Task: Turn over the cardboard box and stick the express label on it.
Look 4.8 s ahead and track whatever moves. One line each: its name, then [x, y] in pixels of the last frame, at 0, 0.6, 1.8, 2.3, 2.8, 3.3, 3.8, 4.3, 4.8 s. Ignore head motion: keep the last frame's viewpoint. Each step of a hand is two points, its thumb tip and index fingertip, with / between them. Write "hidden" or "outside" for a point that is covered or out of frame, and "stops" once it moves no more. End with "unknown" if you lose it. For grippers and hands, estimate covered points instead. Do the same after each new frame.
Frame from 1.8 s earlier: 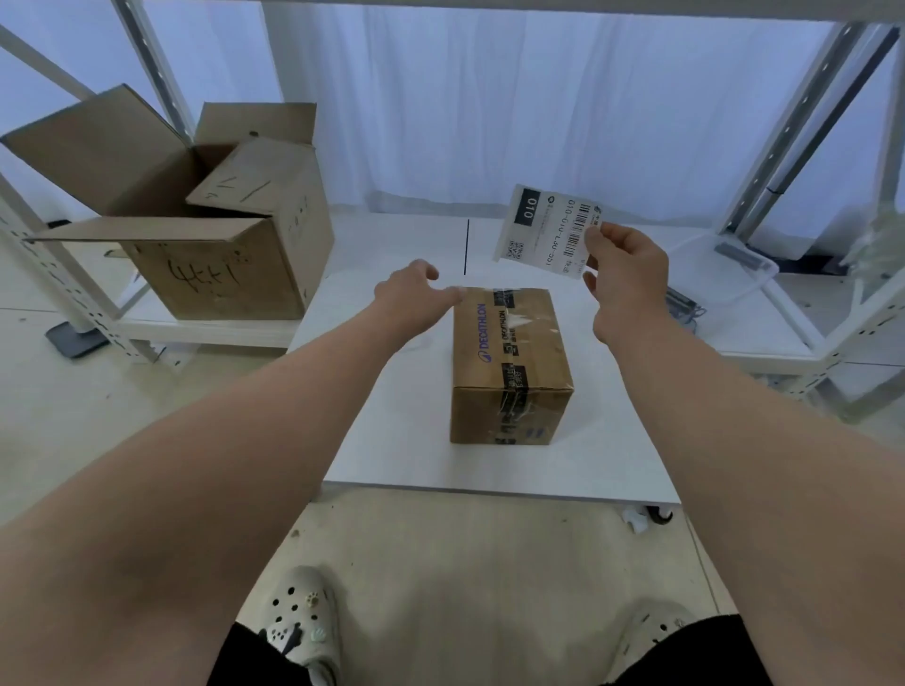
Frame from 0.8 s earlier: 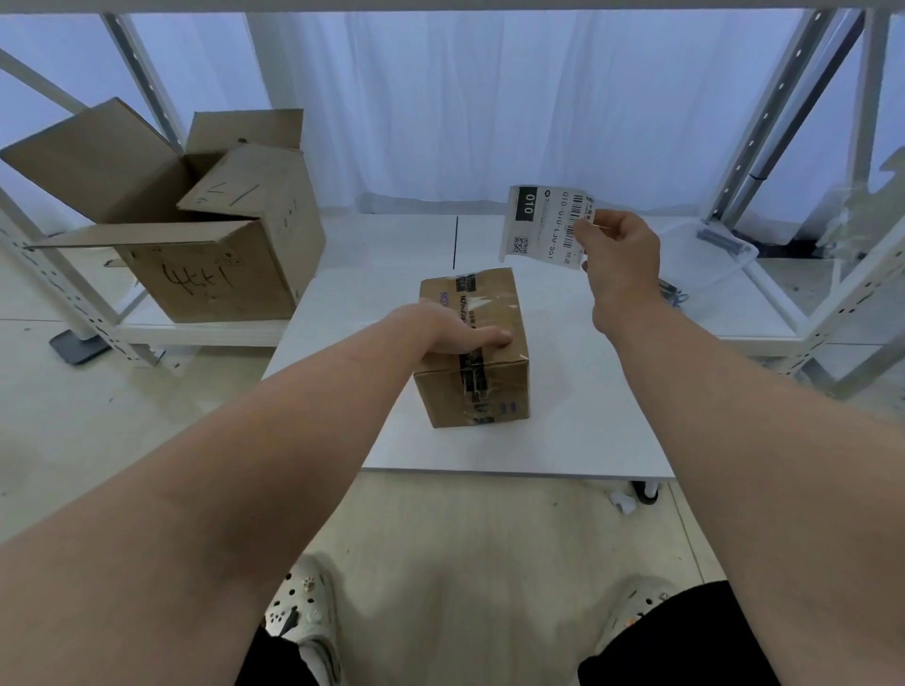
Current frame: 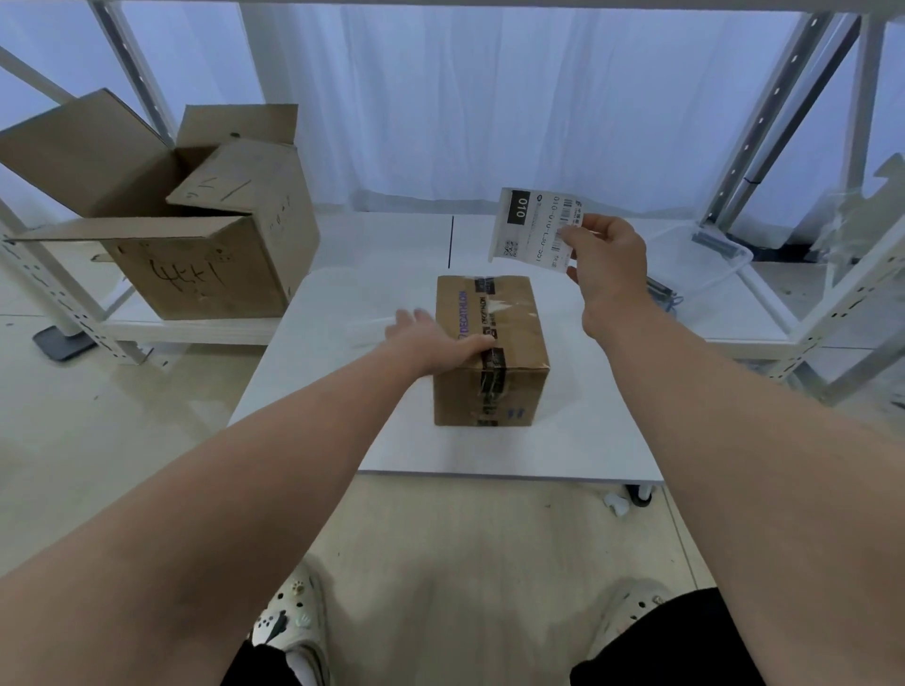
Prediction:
white express shipping label: [537, 229] [590, 248] [508, 300] [463, 304] [457, 255] [463, 240] [500, 269] [487, 303] [476, 285]
left hand: [493, 341]/[422, 314] [544, 333]/[472, 315] [446, 232]/[443, 236] [455, 270]/[446, 259] [429, 222]/[433, 205] [442, 248]/[430, 203] [454, 314]/[437, 269] [457, 330]/[438, 279] [437, 262]/[444, 277]
right hand: [567, 227]/[575, 220] [626, 229]/[633, 236] [496, 220]/[525, 248] [458, 222]/[473, 258] [467, 236]/[474, 245] [493, 254]/[485, 222] [518, 286]/[513, 252] [516, 305]/[499, 276] [501, 291]/[488, 261]

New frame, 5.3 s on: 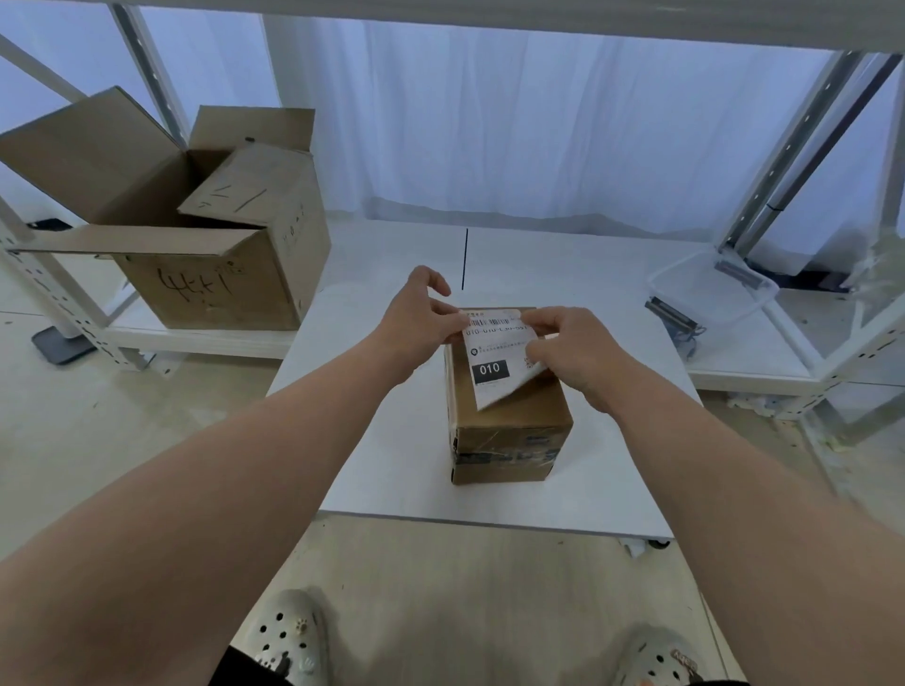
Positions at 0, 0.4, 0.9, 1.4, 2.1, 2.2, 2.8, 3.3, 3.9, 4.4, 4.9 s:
left hand: [464, 312]/[446, 295] [466, 328]/[471, 313] [483, 342]/[474, 301] [479, 343]/[473, 301] [474, 341]/[472, 313] [473, 341]/[472, 311] [472, 342]/[469, 317] [469, 342]/[469, 319] [475, 342]/[469, 317] [470, 340]/[469, 319] [471, 341]/[472, 328]
right hand: [527, 347]/[519, 311] [525, 340]/[518, 314] [528, 329]/[516, 317] stops

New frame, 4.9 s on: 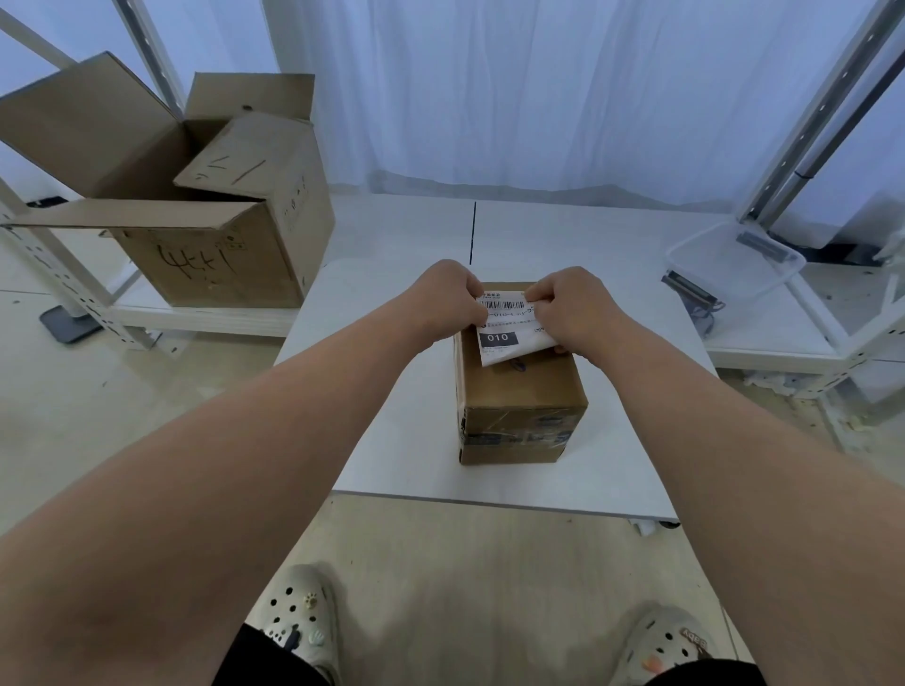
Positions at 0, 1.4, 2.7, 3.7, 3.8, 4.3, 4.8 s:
white express shipping label: [511, 325] [509, 330] [513, 317] [505, 314] [504, 311] [512, 293] [512, 322]
left hand: [478, 316]/[480, 303] [488, 305]/[503, 295] [461, 311]/[474, 284] [476, 344]/[497, 309] [477, 353]/[496, 307] [489, 354]/[489, 298] [495, 371]/[496, 305]
right hand: [541, 300]/[524, 293] [538, 303]/[524, 289] [548, 305]/[525, 298] [526, 331]/[522, 312] [519, 327]/[513, 307] [519, 298]/[516, 285] [522, 352]/[514, 329]

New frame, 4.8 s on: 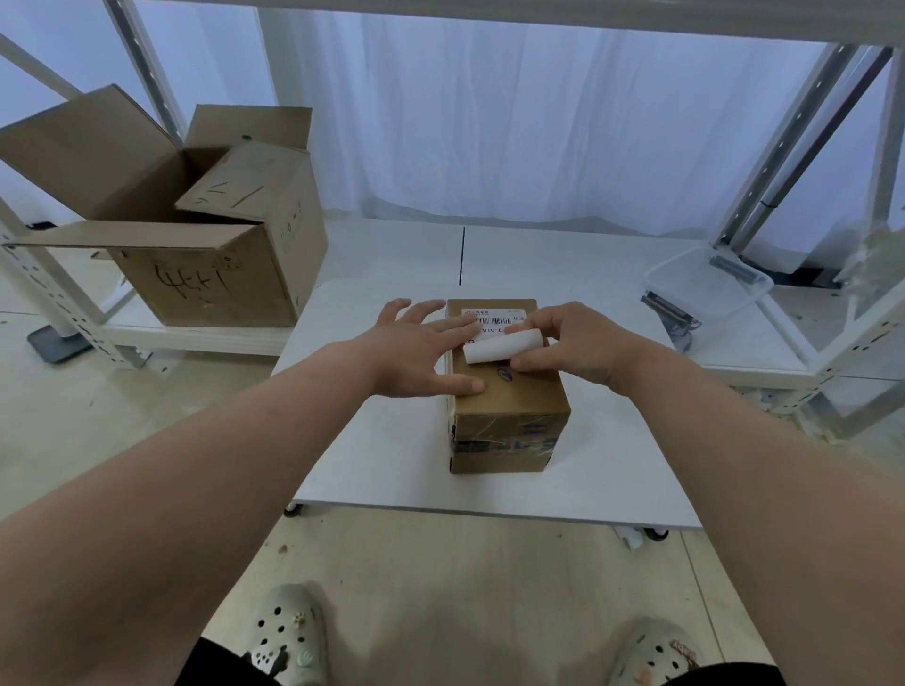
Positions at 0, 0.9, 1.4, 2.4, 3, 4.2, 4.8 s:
left hand: [484, 382]/[484, 320] [484, 324]/[491, 323] [491, 349]/[490, 310] [488, 378]/[476, 319] [478, 395]/[462, 319] [456, 321]/[454, 295] [455, 322]/[452, 293]
right hand: [509, 363]/[501, 342] [507, 318]/[513, 352] [509, 327]/[504, 330] [516, 379]/[512, 326] [483, 363]/[468, 324] [471, 330]/[468, 300] [506, 324]/[505, 297]

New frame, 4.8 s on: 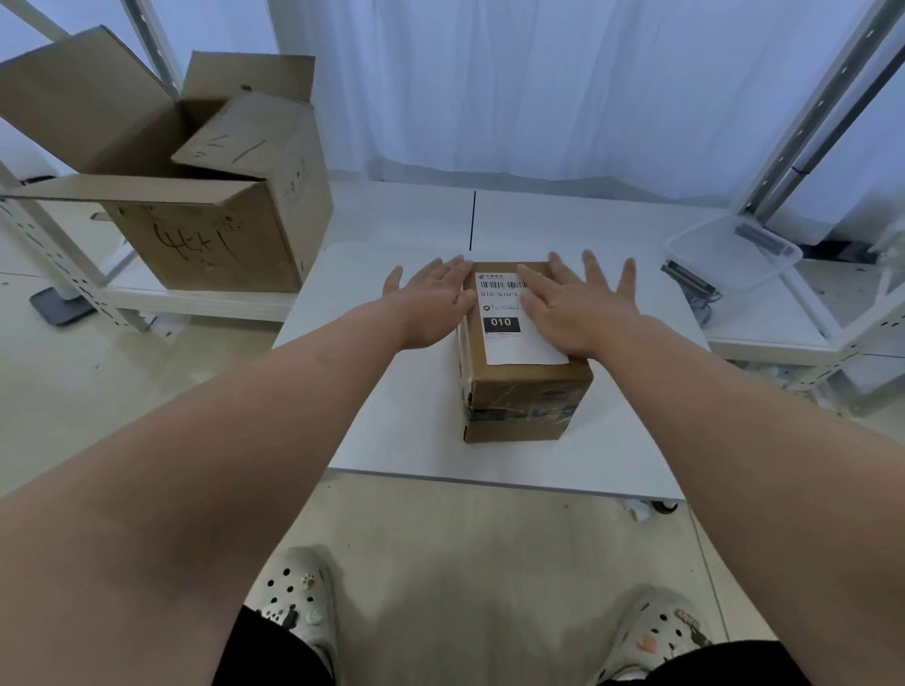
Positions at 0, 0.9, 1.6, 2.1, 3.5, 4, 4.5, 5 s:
left hand: [469, 286]/[466, 256] [498, 304]/[486, 261] [497, 343]/[484, 285] [488, 327]/[483, 283] [549, 325]/[537, 282] [522, 332]/[500, 275] [515, 366]/[497, 276] [499, 295]/[497, 279]
right hand: [523, 289]/[522, 261] [547, 294]/[551, 260] [504, 318]/[509, 280] [515, 316]/[512, 288] [541, 314]/[537, 285] [549, 353]/[554, 300] [553, 305]/[548, 288] [554, 307]/[542, 318]

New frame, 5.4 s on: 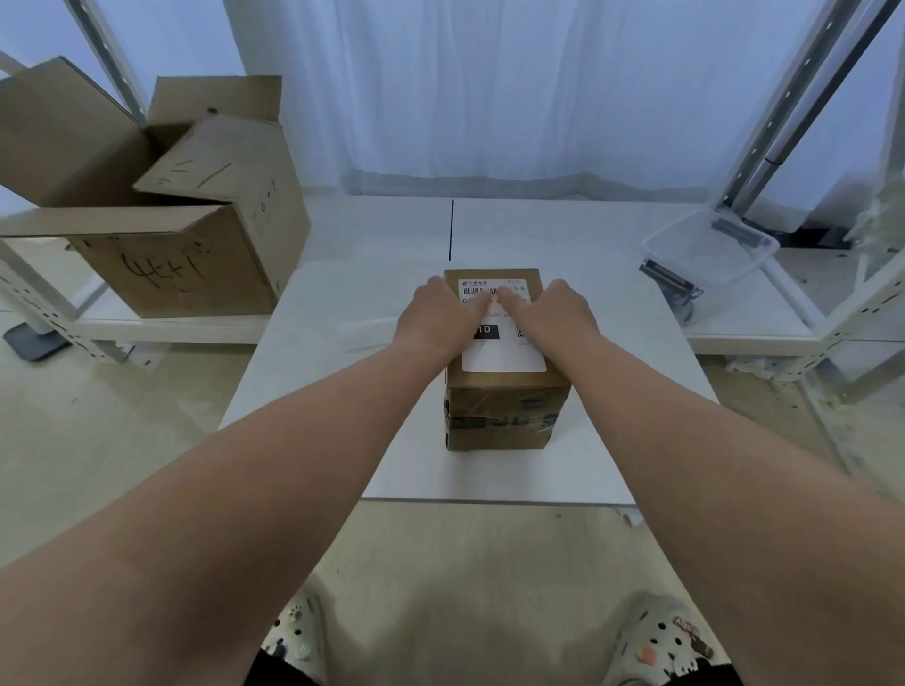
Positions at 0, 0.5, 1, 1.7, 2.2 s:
small brown Decathlon cardboard box: [502, 359] [496, 356] [500, 357] [502, 365] [478, 312]
white express shipping label: [499, 324] [496, 322] [496, 322] [503, 327] [477, 275]
left hand: [484, 285]/[452, 294] [476, 271]/[445, 278] [448, 263]/[446, 296] [459, 334]/[467, 341] [432, 299]/[447, 313]
right hand: [502, 282]/[532, 295] [506, 272]/[538, 291] [539, 265]/[537, 295] [551, 334]/[540, 332] [509, 295]/[512, 288]

